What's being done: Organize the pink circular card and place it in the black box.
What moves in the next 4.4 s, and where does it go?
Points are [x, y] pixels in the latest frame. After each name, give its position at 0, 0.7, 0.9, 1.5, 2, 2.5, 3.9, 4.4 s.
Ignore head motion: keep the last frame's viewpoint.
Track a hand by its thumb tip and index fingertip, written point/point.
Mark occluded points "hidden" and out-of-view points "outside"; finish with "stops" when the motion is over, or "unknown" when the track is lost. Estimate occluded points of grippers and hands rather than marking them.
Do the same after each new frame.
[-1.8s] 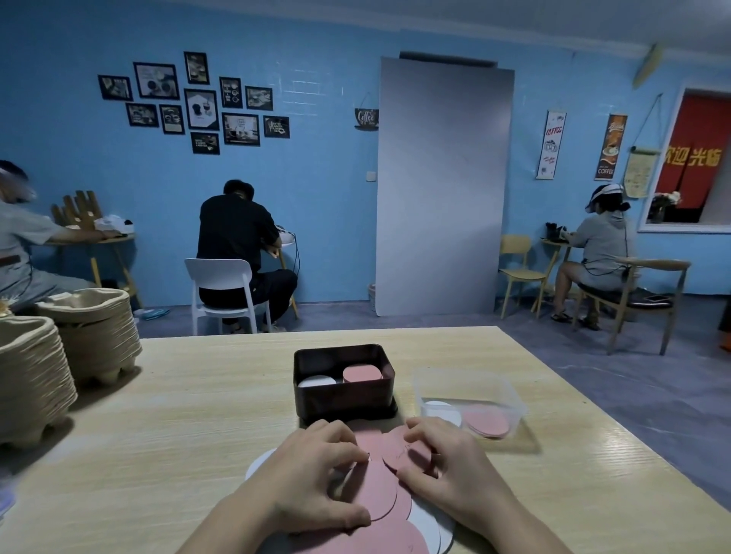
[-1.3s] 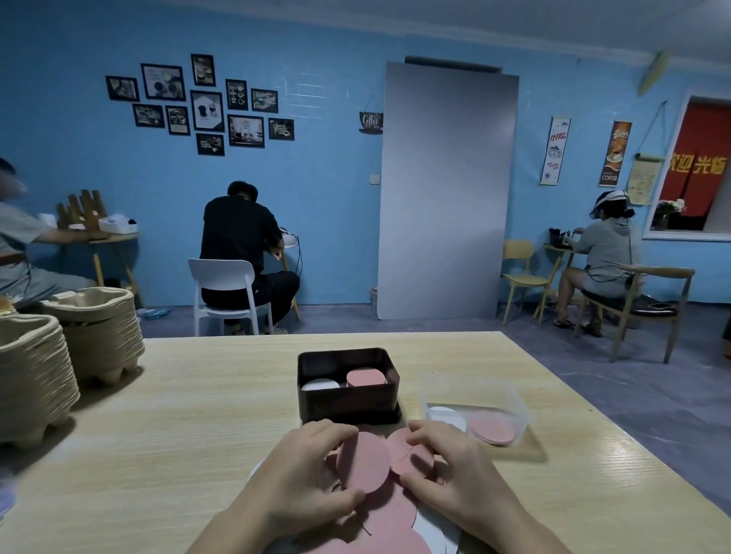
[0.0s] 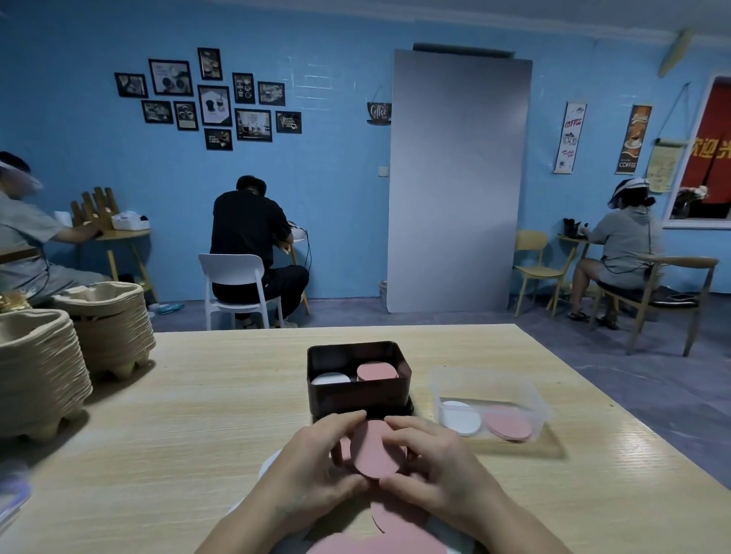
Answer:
stack of pink circular cards: [378, 449] [383, 449] [384, 450] [384, 446] [383, 442] [384, 445] [401, 453] [400, 452]
left hand: [372, 481]/[371, 416] [362, 474]/[377, 439] [364, 473]/[376, 443] [372, 470]/[376, 441] [365, 465]/[370, 445] [366, 462]/[373, 450] [374, 471]/[348, 460] [364, 468]/[353, 444]
right hand: [381, 480]/[384, 444] [384, 480]/[392, 454] [382, 487]/[387, 447] [389, 464]/[392, 451] [391, 466]/[391, 454] [389, 473]/[396, 459] [403, 481]/[416, 466] [400, 480]/[412, 463]

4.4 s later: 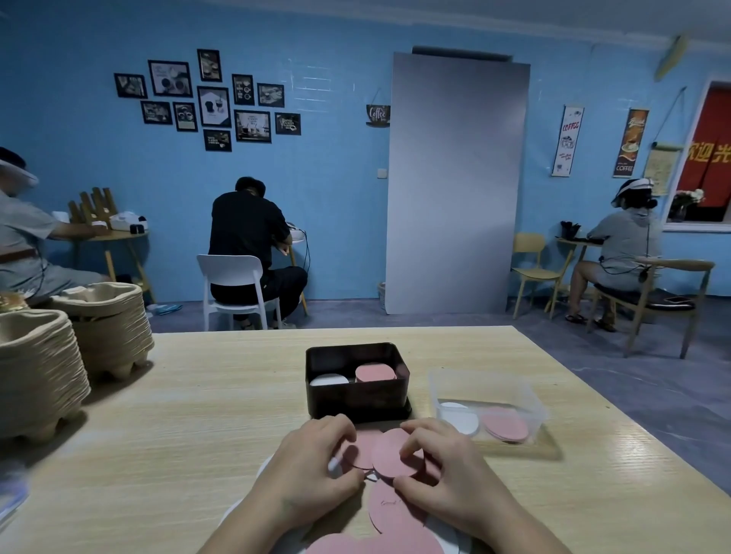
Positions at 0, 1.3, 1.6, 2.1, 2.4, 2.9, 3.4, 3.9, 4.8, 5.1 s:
stack of pink circular cards: [397, 454] [402, 445] [394, 450] [384, 442] [383, 442] [383, 449] [396, 446] [401, 439] [382, 443] [383, 449]
pink circular card: hidden hidden hidden hidden hidden hidden [355, 460] [365, 448] hidden hidden
left hand: [362, 469]/[351, 445] [366, 474]/[364, 419] [375, 495]/[374, 442] [368, 477]/[368, 432] [364, 468]/[362, 437] [365, 471]/[361, 437] [364, 478]/[351, 440] [373, 480]/[359, 423] [367, 472]/[364, 435] [373, 477]/[367, 434]
right hand: [397, 481]/[409, 465] [396, 475]/[401, 446] [387, 484]/[391, 450] [386, 475]/[398, 450] [385, 475]/[400, 452] [383, 481]/[397, 458] [392, 475]/[408, 454] [395, 468]/[403, 438] [390, 473]/[401, 453] [387, 482]/[396, 454]

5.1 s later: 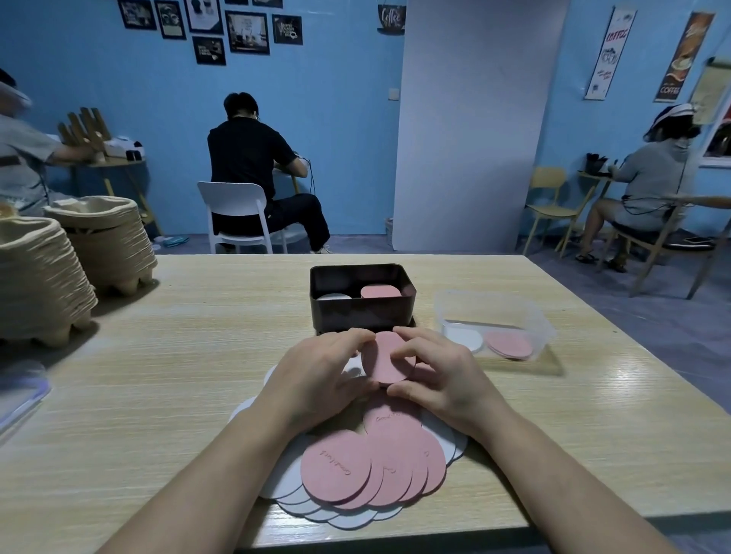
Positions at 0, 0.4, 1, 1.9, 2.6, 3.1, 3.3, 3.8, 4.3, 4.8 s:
stack of pink circular cards: [387, 358] [390, 364] [401, 376] [383, 418] [385, 424] [385, 428] [371, 431] [368, 440] [369, 435] [368, 431]
pink circular card: [336, 465] [336, 465] [336, 465] [336, 456] [323, 434] [358, 422] [361, 422] hidden hidden hidden
left hand: [376, 381]/[371, 344] [377, 384]/[374, 348] [340, 367]/[339, 361] [329, 485]/[333, 410] [318, 463]/[311, 408] [357, 460]/[346, 396] [355, 467]/[344, 390] [353, 464]/[346, 405] [350, 460]/[346, 403] [348, 451]/[347, 396]
right hand: [389, 387]/[399, 362] [385, 390]/[401, 369] [398, 405]/[413, 382] [380, 451]/[395, 421] [381, 455]/[393, 423] [373, 463]/[372, 411] [372, 465]/[374, 423] [371, 476]/[389, 436] [370, 471]/[384, 431] [369, 471]/[382, 426]

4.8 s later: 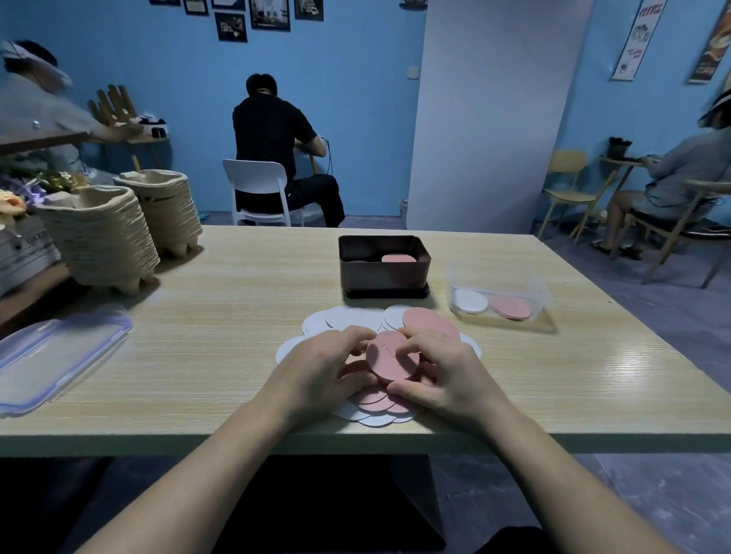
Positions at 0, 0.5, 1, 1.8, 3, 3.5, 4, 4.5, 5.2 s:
stack of pink circular cards: [392, 355] [384, 343] [401, 263] [396, 252] [402, 254] stops
pink circular card: hidden hidden [365, 382] [365, 382] [365, 382] [364, 377] [374, 351] [380, 351] [400, 337]
pink circular card: hidden hidden hidden hidden hidden hidden [374, 390] [374, 390] [374, 371]
left hand: [373, 377]/[373, 334] [368, 362]/[370, 330] [362, 272]/[360, 263] [356, 265]/[360, 264] [362, 364]/[366, 352] [367, 394]/[368, 356] [385, 372]/[370, 332] [381, 373]/[375, 331] [379, 388]/[373, 349]
right hand: [391, 386]/[401, 358] [380, 369]/[395, 347] [399, 283]/[409, 270] [393, 256]/[409, 251] [389, 362]/[387, 346] [384, 379]/[387, 361] [388, 371]/[386, 343] [386, 371]/[385, 340] [405, 358]/[409, 327]

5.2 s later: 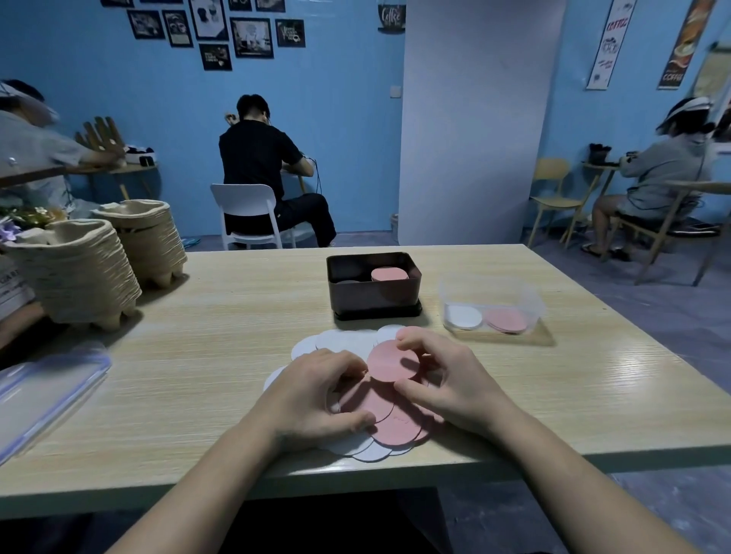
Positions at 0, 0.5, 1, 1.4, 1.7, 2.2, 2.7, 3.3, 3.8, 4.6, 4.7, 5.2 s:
pink circular card: [393, 361] [404, 360] [404, 369] [392, 374] [394, 364] [394, 365] [395, 365] [399, 367] [426, 374] [433, 363] [436, 362] [437, 374]
pink circular card: [367, 400] [362, 389] [374, 371] [385, 374] hidden hidden hidden hidden hidden hidden hidden hidden
pink circular card: [395, 423] [395, 423] [395, 423] [395, 423] [395, 423] [395, 423] [395, 423] [395, 423] [394, 419] [400, 401] [397, 393] [408, 367]
left hand: [373, 418]/[365, 376] [367, 411]/[363, 364] [381, 396]/[373, 346] [393, 403]/[381, 342] [383, 387]/[369, 365] [372, 388]/[377, 364] [374, 388]/[379, 359] [378, 386]/[377, 357] [402, 450]/[397, 390] [397, 424]/[397, 374] [396, 416]/[394, 369] [412, 394]/[401, 353]
right hand: [399, 384]/[401, 350] [407, 381]/[406, 348] [401, 391]/[397, 350] [400, 395]/[397, 370] [407, 388]/[404, 366] [405, 386]/[403, 365] [403, 395]/[398, 358] [403, 395]/[412, 374] [427, 402]/[434, 378] [432, 391]/[439, 370] [433, 389]/[441, 370] [428, 398]/[426, 354]

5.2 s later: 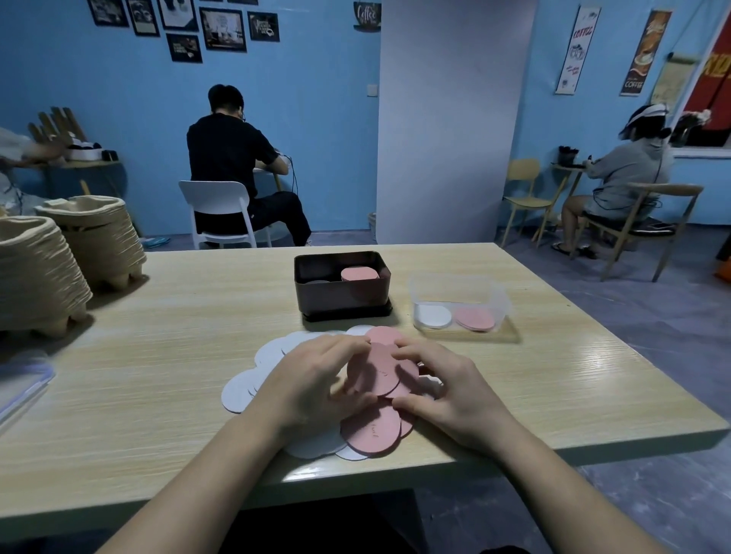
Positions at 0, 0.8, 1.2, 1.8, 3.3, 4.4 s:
pink circular card: [403, 375] [389, 368] [389, 371] [394, 375] [410, 376] [406, 386]
pink circular card: [370, 427] [370, 427] [370, 427] [370, 427] [363, 387] [400, 384]
left hand: [377, 396]/[367, 354] [362, 387]/[364, 356] [368, 388]/[367, 358] [366, 387]/[365, 358] [363, 412]/[360, 371] [385, 406]/[387, 372]
right hand: [394, 399]/[392, 355] [394, 396]/[395, 372] [395, 399]/[399, 378] [393, 400]/[402, 382] [407, 406]/[415, 383] [404, 417]/[407, 387]

